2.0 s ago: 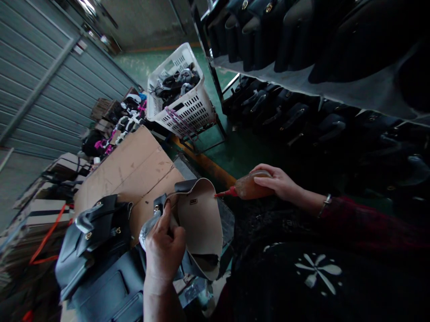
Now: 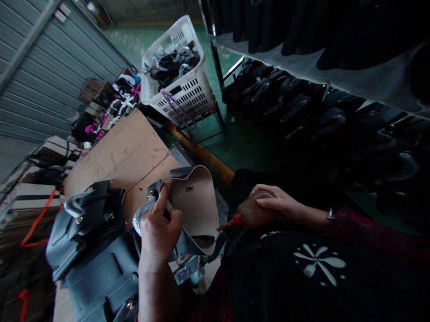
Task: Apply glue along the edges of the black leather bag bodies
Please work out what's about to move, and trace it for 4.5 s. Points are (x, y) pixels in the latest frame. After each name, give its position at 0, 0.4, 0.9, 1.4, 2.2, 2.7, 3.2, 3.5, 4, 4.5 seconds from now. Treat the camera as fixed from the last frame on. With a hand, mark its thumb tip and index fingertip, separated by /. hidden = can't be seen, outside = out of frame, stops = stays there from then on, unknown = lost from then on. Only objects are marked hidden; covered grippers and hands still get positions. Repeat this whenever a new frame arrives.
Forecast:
black leather bag body with beige lining: (186, 213) (186, 213) (183, 216) (185, 221) (181, 224) (180, 223) (179, 218) (177, 215) (169, 210) (187, 234)
glue squeeze bottle with red nozzle: (253, 212) (258, 197) (253, 214) (254, 217) (251, 218) (251, 222) (248, 219) (246, 212) (254, 195) (262, 194)
left hand: (170, 210)/(163, 188) (171, 207)/(167, 184) (174, 193)/(172, 187) (190, 218)/(183, 196) (186, 212)/(178, 203) (185, 208)/(179, 200) (180, 202)/(175, 197) (177, 198)/(170, 195) (159, 191)/(153, 192) (181, 222)/(183, 229)
right hand: (256, 201)/(253, 200) (262, 190)/(258, 186) (257, 205)/(253, 202) (257, 208)/(252, 205) (255, 211)/(252, 206) (255, 214)/(251, 208) (253, 213)/(250, 206) (250, 205)/(248, 199) (258, 189)/(255, 184) (268, 188)/(262, 181)

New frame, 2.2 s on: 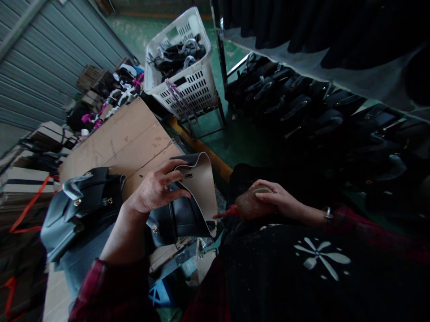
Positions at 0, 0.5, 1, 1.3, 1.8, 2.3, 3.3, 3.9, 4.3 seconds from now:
black leather bag body with beige lining: (183, 206) (183, 205) (182, 201) (179, 197) (172, 192) (189, 215) (162, 201) (168, 179) (184, 182)
glue squeeze bottle with red nozzle: (251, 205) (251, 208) (248, 205) (246, 199) (255, 183) (263, 181) hidden (270, 177) (294, 179)
left hand: (188, 194)/(181, 186) (187, 192)/(182, 183) (183, 186)/(177, 181) (180, 182)/(173, 179) (163, 172)/(157, 174) (183, 204)/(186, 210) (128, 173)/(134, 172) (136, 220)/(116, 200) (127, 199)/(114, 179)
right hand: (255, 197)/(252, 194) (255, 200)/(251, 195) (253, 198)/(250, 194) (251, 191)/(249, 187) (260, 176)/(256, 173) (269, 175)/(263, 170) unknown

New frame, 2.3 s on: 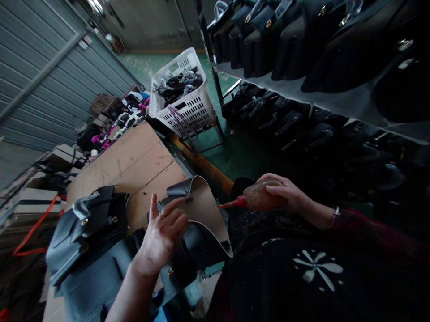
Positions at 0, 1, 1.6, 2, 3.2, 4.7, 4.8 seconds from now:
black leather bag body with beige lining: (191, 233) (166, 218) (172, 197) (186, 200) (182, 226) (180, 217) (180, 217)
glue squeeze bottle with red nozzle: (261, 197) hidden (266, 193) (289, 195) (195, 165) (252, 176) (250, 176)
left hand: (186, 221)/(189, 227) (137, 192)/(142, 190) (143, 237)/(126, 218) (136, 217)/(125, 198) (169, 174)/(170, 175) (158, 222)/(154, 228) (159, 222)/(155, 229)

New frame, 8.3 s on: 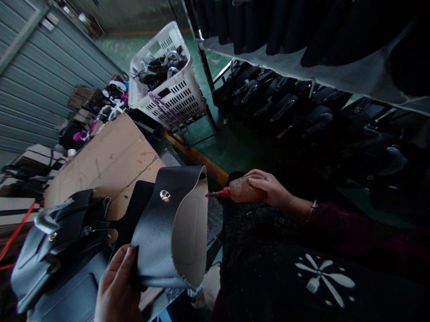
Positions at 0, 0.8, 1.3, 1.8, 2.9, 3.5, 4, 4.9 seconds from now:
black leather bag body with beige lining: (167, 227) (168, 223) (170, 223) (170, 218) (161, 217) (167, 219) (169, 217) (171, 215)
glue squeeze bottle with red nozzle: (245, 190) (247, 225) (248, 224) (250, 230) (253, 200) (245, 201) (242, 187) (252, 208)
left hand: (138, 248)/(137, 249) (139, 246)/(138, 252) (141, 246)/(142, 252) (147, 243)/(145, 255) (145, 266)/(140, 262) (158, 268)/(153, 270) (160, 269)/(153, 267) (162, 268)/(155, 262)
right hand: (248, 182)/(245, 180) (249, 214)/(244, 211) (251, 212)/(246, 208) (252, 218)/(248, 215) (255, 189)/(251, 188) (245, 190)/(243, 189) (242, 179)/(241, 176) (252, 197)/(249, 194)

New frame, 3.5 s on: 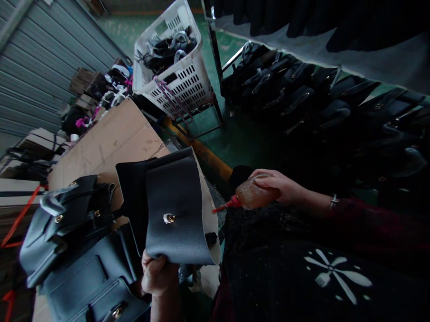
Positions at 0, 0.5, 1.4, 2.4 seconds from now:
glue squeeze bottle with red nozzle: (253, 194) (251, 179) (261, 202) (270, 202)
left hand: (162, 254)/(157, 256) (164, 255)/(157, 254) (166, 255)/(160, 249) (157, 242)/(167, 221)
right hand: (254, 182)/(251, 182) (253, 171)/(251, 168) (262, 190)/(258, 187) (270, 187)/(260, 191)

